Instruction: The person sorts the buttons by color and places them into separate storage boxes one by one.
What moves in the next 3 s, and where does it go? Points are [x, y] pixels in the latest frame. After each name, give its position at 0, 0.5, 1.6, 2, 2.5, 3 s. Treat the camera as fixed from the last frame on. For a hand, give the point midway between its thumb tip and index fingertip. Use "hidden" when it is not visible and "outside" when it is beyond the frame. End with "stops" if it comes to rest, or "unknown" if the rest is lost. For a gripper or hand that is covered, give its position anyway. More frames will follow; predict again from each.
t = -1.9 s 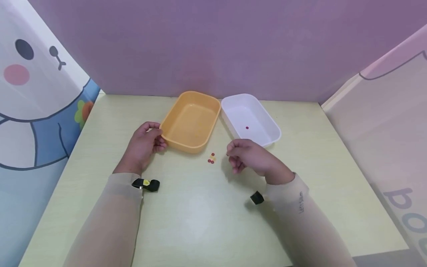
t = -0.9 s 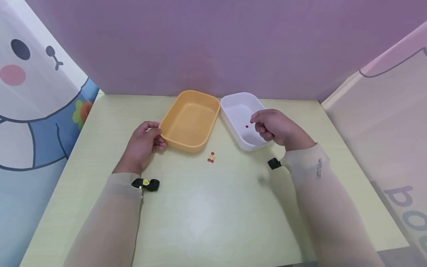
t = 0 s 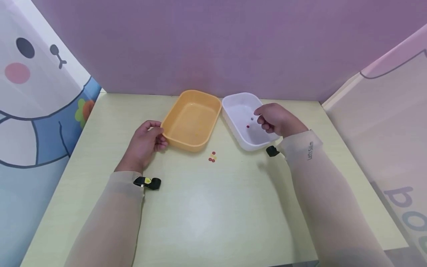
small red button: [252, 119] [247, 129] stops
right hand: [254, 115] [255, 114] [236, 132] [226, 142] [219, 152] [216, 157]

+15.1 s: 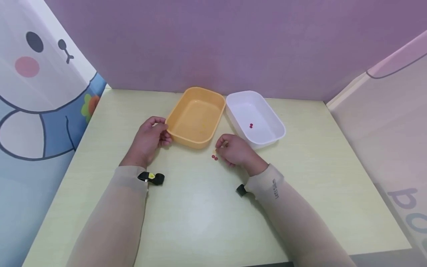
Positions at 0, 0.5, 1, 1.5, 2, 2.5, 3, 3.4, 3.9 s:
small red button: [217, 151] [217, 152] hidden hidden hidden hidden [226, 149] [232, 143] [246, 130]
right hand: [216, 149] [217, 151] [218, 154] [220, 153] [220, 153] [221, 153] [226, 147] [233, 140] [247, 129]

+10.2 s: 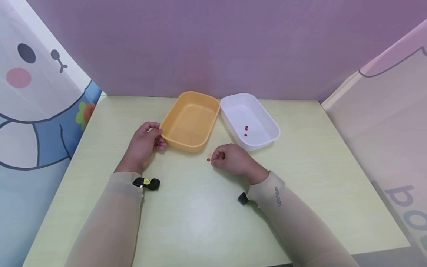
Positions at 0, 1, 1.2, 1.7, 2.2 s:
small red button: [212, 162] [215, 163] [215, 163] [217, 161] [225, 150]
right hand: [212, 163] [216, 162] [217, 162] [219, 160] [226, 149]

